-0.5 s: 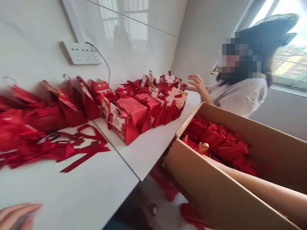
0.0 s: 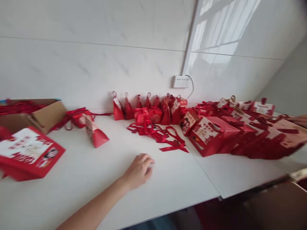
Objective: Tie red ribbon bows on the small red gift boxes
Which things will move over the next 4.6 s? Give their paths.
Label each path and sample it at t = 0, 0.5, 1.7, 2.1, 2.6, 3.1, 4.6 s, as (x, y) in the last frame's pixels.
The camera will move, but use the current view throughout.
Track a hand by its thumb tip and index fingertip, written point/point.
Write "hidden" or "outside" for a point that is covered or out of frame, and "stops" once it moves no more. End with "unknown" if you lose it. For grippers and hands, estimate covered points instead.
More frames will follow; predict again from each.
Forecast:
small red gift box with bride and groom cartoon: (96, 133) (96, 133) (111, 126) (136, 158) (130, 170) stops
left hand: (150, 168)/(155, 165) (142, 158)/(146, 150) (105, 136)/(92, 131) (130, 153)/(133, 143) (125, 150)/(131, 152) (129, 150)/(134, 147) (128, 152)/(133, 146)

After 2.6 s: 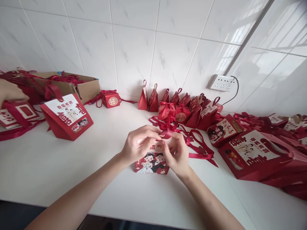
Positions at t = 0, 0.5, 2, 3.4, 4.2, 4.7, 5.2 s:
small red gift box with bride and groom cartoon: (152, 158) (151, 159) (153, 160) (154, 158) (177, 140) (162, 131) (174, 134)
left hand: (155, 136)/(161, 140) (159, 137)/(165, 135) (157, 139)/(166, 134) (157, 137)/(163, 132) (162, 149)/(161, 127) (146, 120)/(148, 133) (154, 130)/(153, 134)
right hand: (163, 142)/(165, 135) (163, 140)/(165, 138) (163, 140)/(167, 140) (164, 140)/(167, 135) (196, 127)/(188, 127) (178, 129)/(180, 135) (198, 128)/(195, 133)

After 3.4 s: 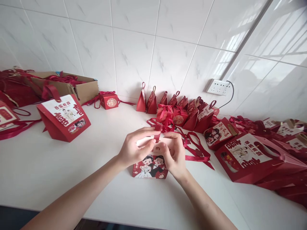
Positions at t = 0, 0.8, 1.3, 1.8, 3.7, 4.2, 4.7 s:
small red gift box with bride and groom cartoon: (151, 161) (174, 143) (159, 134) (172, 137) hidden hidden hidden
red gift box with white flap and oval window: (64, 118) (64, 118) (64, 118) (64, 118) (64, 118) (56, 119) (148, 138)
left hand: (154, 140)/(161, 135) (159, 152)/(159, 130) (144, 123)/(146, 136) (151, 133)/(151, 137) (156, 153)/(157, 156) (75, 105)/(63, 95) (138, 134)/(136, 133)
right hand: (161, 143)/(164, 138) (193, 131)/(185, 130) (176, 132)/(177, 138) (195, 131)/(192, 136) unknown

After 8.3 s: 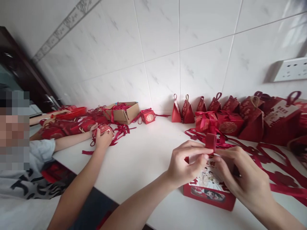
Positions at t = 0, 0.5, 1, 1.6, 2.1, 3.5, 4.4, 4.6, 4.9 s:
red gift box with white flap and oval window: (210, 180) (205, 174) (210, 184) (206, 175) stops

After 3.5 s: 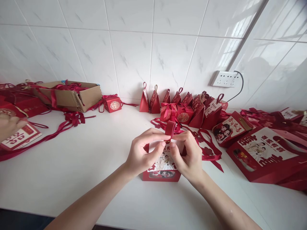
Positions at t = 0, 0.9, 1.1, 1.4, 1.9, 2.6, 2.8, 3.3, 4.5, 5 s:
left hand: (165, 142)/(173, 140) (165, 142)/(172, 139) (165, 142)/(173, 139) (164, 141)/(173, 138) (164, 140)/(169, 139) (164, 141)/(168, 135) stops

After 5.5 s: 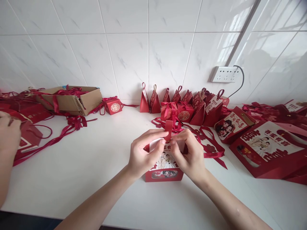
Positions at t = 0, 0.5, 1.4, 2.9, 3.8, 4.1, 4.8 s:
red gift box with white flap and oval window: (164, 161) (163, 157) (172, 131) (169, 130) (168, 131) (166, 130) (169, 129)
left hand: (164, 140)/(170, 134) (163, 141)/(157, 123) (157, 142)/(149, 128) (155, 134)/(149, 127) (159, 135)/(151, 127) (158, 132)/(151, 124) (161, 138)/(154, 126)
right hand: (174, 141)/(173, 144) (172, 145)/(169, 137) (175, 130)/(177, 127) (191, 124)/(179, 131) (184, 125)/(177, 126) (179, 129)/(174, 129) (177, 135)/(176, 128)

